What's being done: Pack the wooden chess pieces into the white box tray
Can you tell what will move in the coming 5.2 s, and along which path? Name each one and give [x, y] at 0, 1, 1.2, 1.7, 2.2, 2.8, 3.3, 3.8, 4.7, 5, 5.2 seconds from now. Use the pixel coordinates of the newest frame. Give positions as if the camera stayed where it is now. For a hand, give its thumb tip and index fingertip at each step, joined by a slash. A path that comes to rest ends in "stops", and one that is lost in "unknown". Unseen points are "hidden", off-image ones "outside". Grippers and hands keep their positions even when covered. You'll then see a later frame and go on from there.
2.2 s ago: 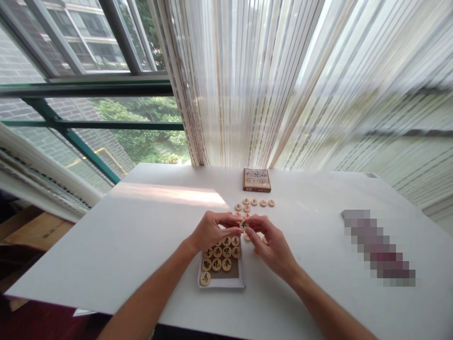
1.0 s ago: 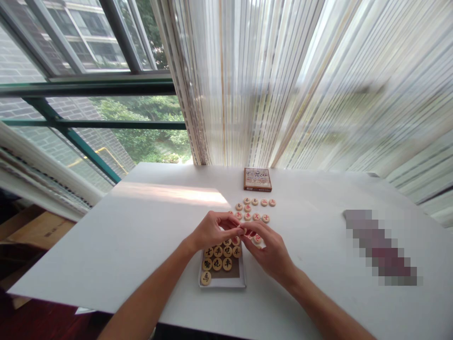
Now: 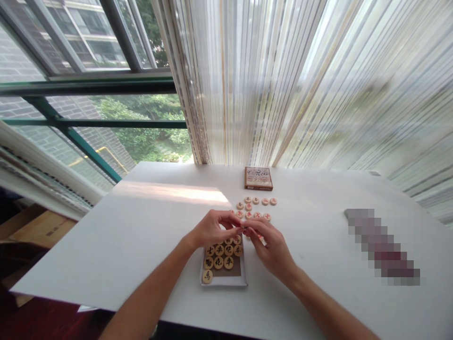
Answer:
round wooden chess piece with black character: [243, 226] [244, 224] [244, 224] [245, 225] [242, 227] [237, 251] [239, 273] stops
left hand: [243, 232]/[243, 226] [243, 231]/[246, 218] [243, 231]/[245, 220] [242, 232]/[244, 221] [239, 225]/[239, 223] [228, 231]/[224, 229] [228, 234]/[224, 233] [228, 234]/[224, 233] [228, 213]/[226, 214] stops
right hand: [250, 231]/[241, 224] [249, 231]/[242, 218] [247, 230]/[242, 218] [245, 232]/[241, 220] [243, 236]/[244, 233] [239, 252]/[234, 254] [238, 272]/[235, 276] [240, 272]/[237, 282] [250, 234]/[242, 233] [272, 208]/[270, 205] [288, 197]/[286, 196]

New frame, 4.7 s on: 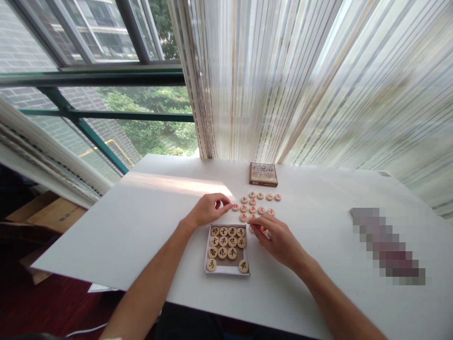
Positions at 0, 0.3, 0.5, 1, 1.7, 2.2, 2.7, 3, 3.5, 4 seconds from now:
round wooden chess piece with black character: [244, 199] [244, 199] [244, 199] [244, 199] [241, 195] [241, 188] [252, 217] stops
left hand: [233, 206]/[231, 207] [233, 206]/[232, 206] [234, 206]/[232, 206] [245, 199]/[244, 196] [243, 198]/[241, 193] [244, 193]/[241, 188] [253, 226]/[253, 215] [252, 226]/[253, 215] [251, 223]/[253, 214] [250, 222]/[253, 215]
right hand: [254, 227]/[247, 225] [278, 202]/[275, 200] [293, 193]/[291, 192] [293, 192]/[291, 192] [291, 192]/[289, 193] [290, 193]/[287, 193] [256, 221]/[254, 216] stops

